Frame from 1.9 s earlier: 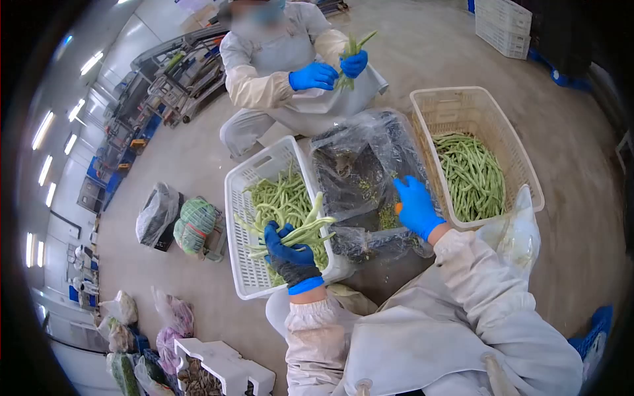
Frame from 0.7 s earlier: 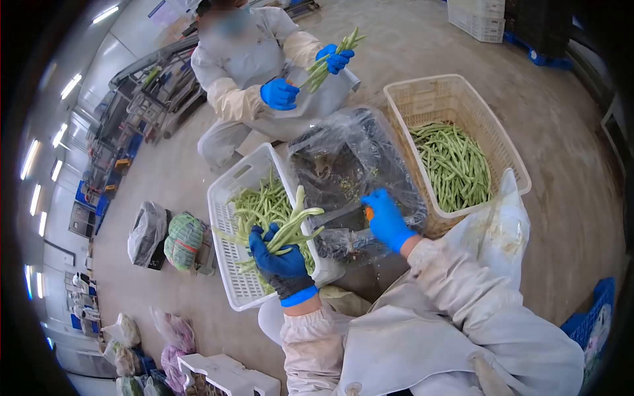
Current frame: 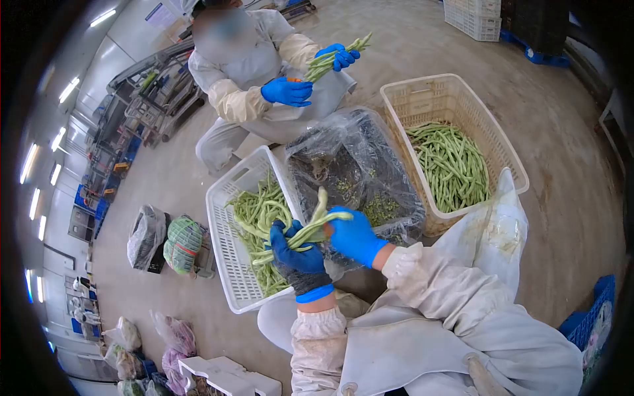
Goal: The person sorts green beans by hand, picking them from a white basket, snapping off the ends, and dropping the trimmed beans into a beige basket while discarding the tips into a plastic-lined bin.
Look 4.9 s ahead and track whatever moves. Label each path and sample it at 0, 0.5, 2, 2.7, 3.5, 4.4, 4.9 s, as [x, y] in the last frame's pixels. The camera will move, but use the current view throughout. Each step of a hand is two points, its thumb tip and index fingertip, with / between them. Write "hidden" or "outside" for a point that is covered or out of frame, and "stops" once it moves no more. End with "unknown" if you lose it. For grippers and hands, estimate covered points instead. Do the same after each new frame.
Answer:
bunch of green beans: [302, 235] [283, 233] [377, 173] [410, 167] [399, 177] hidden hidden
left hand: [271, 232]/[278, 223] [254, 235]/[259, 229] [393, 184]/[363, 155] [419, 174]/[400, 151] [405, 199]/[396, 169] [354, 162]/[351, 148] [251, 274]/[248, 262]
right hand: [328, 226]/[328, 225] [334, 233]/[324, 226] [426, 157]/[419, 141] [445, 151]/[438, 141] [422, 179]/[422, 177] [423, 190]/[419, 193] [369, 222]/[369, 212]

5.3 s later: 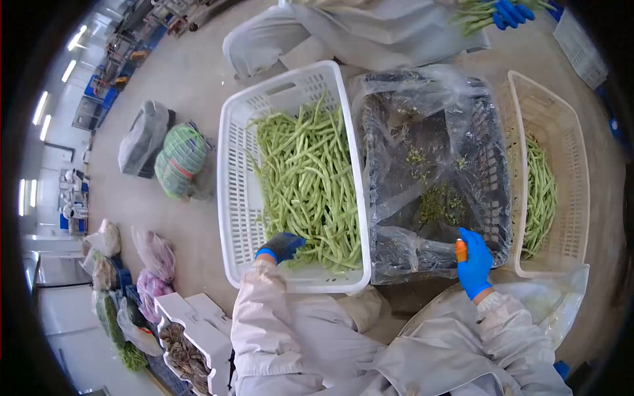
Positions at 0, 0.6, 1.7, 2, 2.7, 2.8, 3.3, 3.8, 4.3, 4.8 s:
bunch of green beans: hidden hidden [453, 321] [453, 348] [455, 344] [452, 341] [459, 342] [447, 328] [455, 336] [434, 320]
left hand: [299, 255]/[301, 244] [316, 247]/[315, 237] [456, 335]/[461, 308] [458, 349]/[468, 338] [462, 355]/[472, 332] [461, 353]/[469, 329] [466, 351]/[470, 322] [457, 342]/[461, 315] [454, 341]/[458, 319] [440, 339]/[443, 318]
right hand: [460, 245]/[462, 231] [457, 247]/[458, 233] [459, 275]/[484, 202] [456, 322]/[443, 299] [486, 336]/[479, 325] [485, 333]/[479, 321] [497, 336]/[488, 329] [551, 300]/[560, 289] [527, 307]/[528, 299] [522, 299]/[534, 279]

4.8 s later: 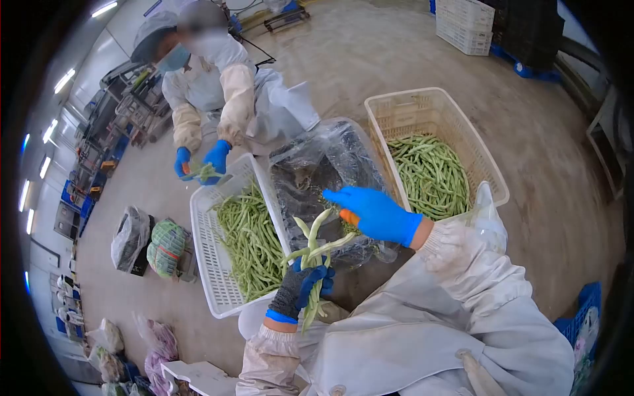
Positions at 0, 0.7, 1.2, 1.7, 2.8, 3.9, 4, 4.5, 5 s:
bunch of green beans: [311, 257] [312, 273] [321, 278] [311, 283] [297, 259] [297, 253] [296, 253] [304, 250] [296, 254]
left hand: [323, 270]/[325, 259] [320, 284]/[321, 277] [324, 295]/[319, 282] [317, 302]/[327, 290] [306, 265]/[314, 259] [307, 255]/[306, 250] [308, 255]/[307, 251] [314, 259]/[315, 255] [298, 247]/[303, 240]
right hand: [346, 213]/[330, 194] [375, 171]/[361, 159] [349, 242]/[336, 239] [336, 252]/[319, 247] [337, 198]/[322, 178] [317, 234]/[308, 216] [316, 231]/[312, 218] [343, 182]/[337, 175] [325, 258]/[318, 251]

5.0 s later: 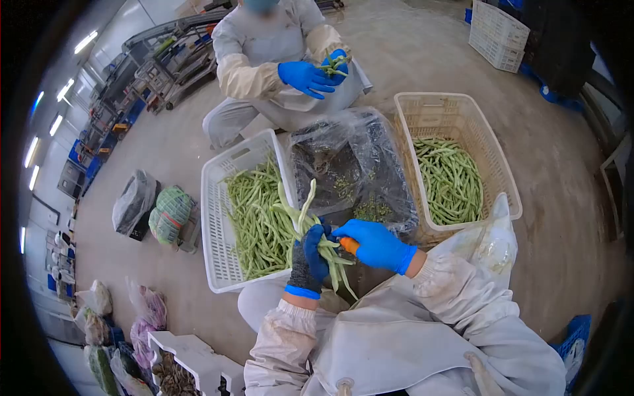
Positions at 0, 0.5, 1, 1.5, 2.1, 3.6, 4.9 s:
bunch of green beans: [313, 236] [316, 236] [313, 239] [294, 233] [289, 234] [289, 234] [268, 229]
left hand: [316, 228]/[322, 222] [317, 229]/[325, 222] [314, 230]/[327, 223] [300, 223]/[297, 220] [278, 223]/[283, 213] [285, 228]/[292, 212] [259, 222]/[258, 205]
right hand: [345, 243]/[338, 236] [345, 246]/[341, 245] [382, 189]/[377, 170] [335, 260]/[331, 254] [369, 212]/[364, 192] [347, 257]/[341, 244] [354, 228]/[350, 216]

